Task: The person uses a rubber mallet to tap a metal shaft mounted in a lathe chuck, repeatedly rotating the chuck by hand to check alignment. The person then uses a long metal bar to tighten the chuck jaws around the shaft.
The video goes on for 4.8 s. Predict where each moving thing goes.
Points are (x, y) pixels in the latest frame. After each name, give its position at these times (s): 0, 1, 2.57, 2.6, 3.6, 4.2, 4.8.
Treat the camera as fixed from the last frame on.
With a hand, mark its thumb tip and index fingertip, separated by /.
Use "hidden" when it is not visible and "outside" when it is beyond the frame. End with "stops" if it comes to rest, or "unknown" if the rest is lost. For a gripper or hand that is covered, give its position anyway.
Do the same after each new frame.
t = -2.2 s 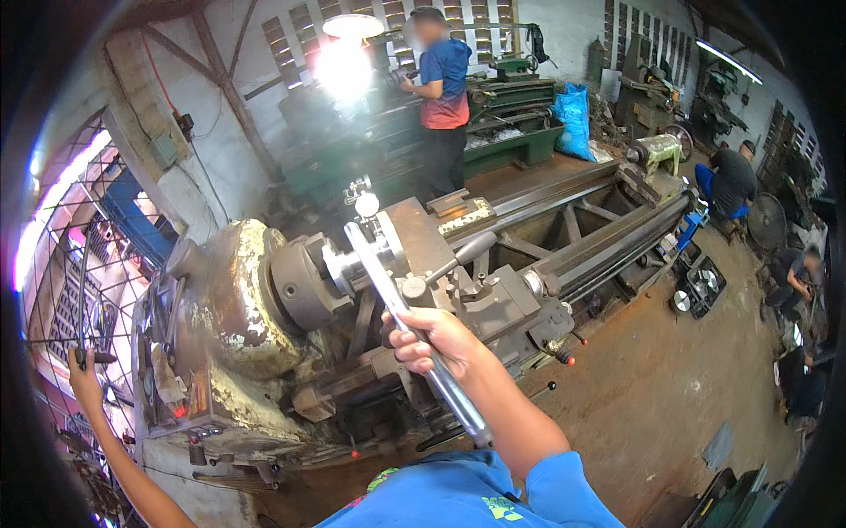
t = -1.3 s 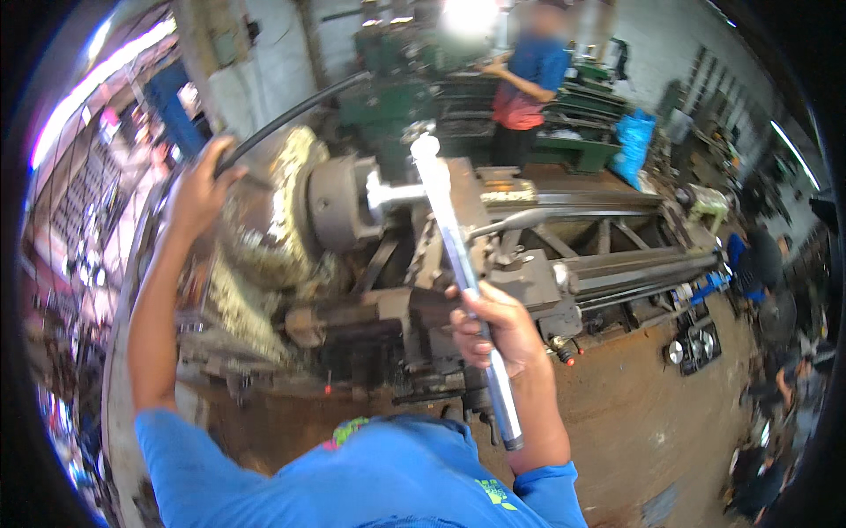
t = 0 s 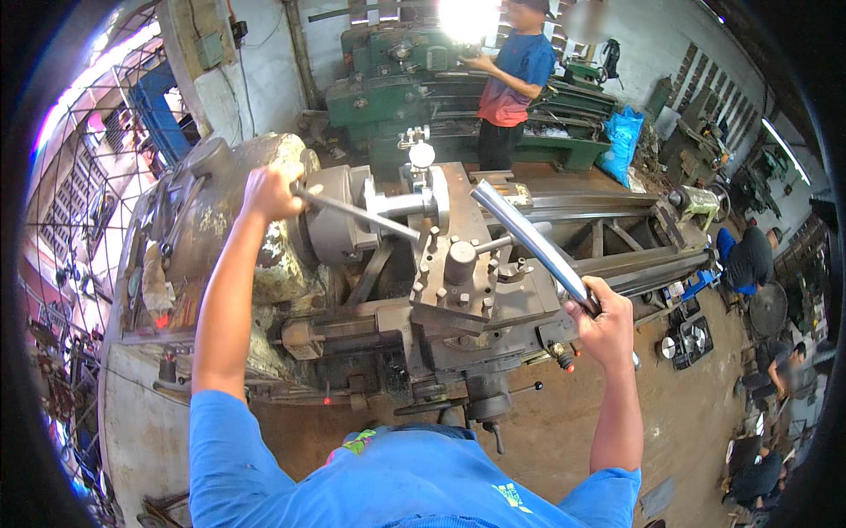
shiny steel pipe: (555, 264) (546, 209) (452, 192) (450, 193) (418, 210) (526, 351) (613, 483)
T-handle chuck key: (330, 203) (347, 138) (349, 150) (350, 151) (350, 135) (349, 188) (329, 211)
left hand: (317, 187)/(293, 183) (338, 144)/(326, 135) (328, 153)/(337, 151) (329, 152)/(338, 149) (339, 134)/(351, 129) (322, 180)/(355, 153) (293, 208)/(302, 192)
right hand: (566, 305)/(581, 286) (561, 241)/(566, 219) (483, 250)/(510, 264) (479, 256)/(505, 271) (451, 297)/(473, 291) (544, 427)/(552, 426) (561, 522)/outside

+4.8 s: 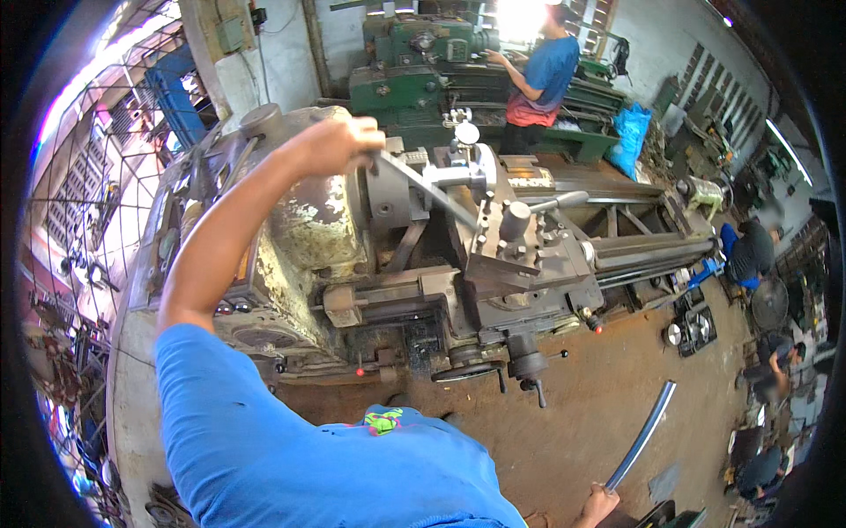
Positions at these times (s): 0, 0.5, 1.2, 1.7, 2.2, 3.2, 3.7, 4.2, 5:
shiny steel pipe: (640, 440) (655, 391) (634, 327) (610, 206) (570, 133) (448, 91) (445, 87) (461, 106) (606, 108)
T-handle chuck key: (400, 169) (389, 100) (395, 111) (406, 127) (401, 129) (368, 115) (351, 109) (348, 122) (372, 88)
left hand: (365, 164)/(375, 151) (379, 112)/(378, 99) (388, 135)/(386, 124) (386, 143)/(386, 133) (384, 143)/(381, 136) (351, 117)/(347, 116) (347, 117)/(339, 105) (336, 126)/(343, 112) (367, 99)/(358, 91)
right hand: (595, 481)/(595, 493) (622, 448)/(627, 459) (632, 388)/(638, 399) (650, 249)/(658, 254) (617, 159)/(620, 161) (498, 98)/(504, 89) (506, 92)/(508, 87) (515, 112)/(514, 105) (652, 144)/(660, 147)

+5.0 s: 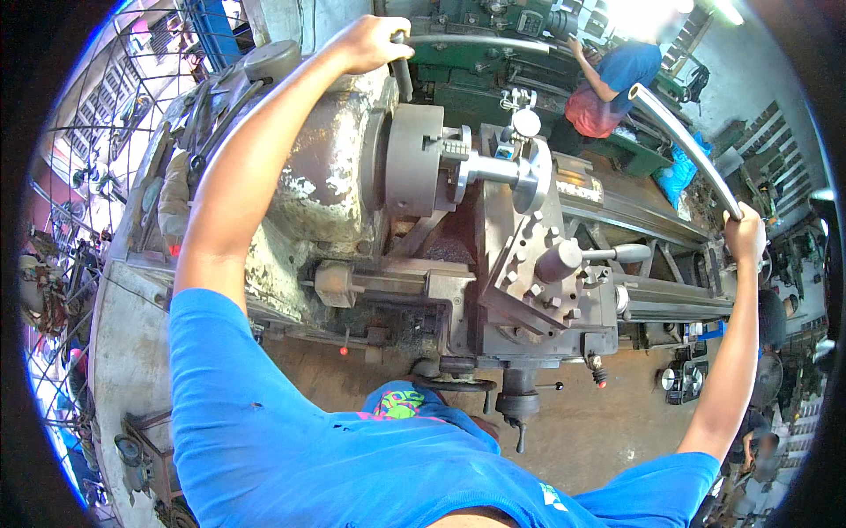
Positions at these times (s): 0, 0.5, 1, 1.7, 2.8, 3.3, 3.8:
shiny steel pipe: (694, 148) (698, 190) (662, 162) (664, 179) (560, 137) (566, 175) (576, 174)
T-handle chuck key: (420, 41) (432, 54) (454, 145) (444, 91) (433, 92) (443, 96) (449, 92)
left hand: (410, 52)/(401, 40) (422, 68)/(411, 59) (422, 143)/(429, 134) (418, 90)/(421, 70) (425, 97)/(443, 87) (426, 86)/(440, 89) (433, 82)/(442, 83)
right hand: (730, 211)/(736, 216) (731, 249)/(736, 249) (696, 218)/(705, 224) (705, 245)/(709, 244) (618, 203)/(636, 208) (598, 268)/(624, 275) (603, 263)/(622, 270)

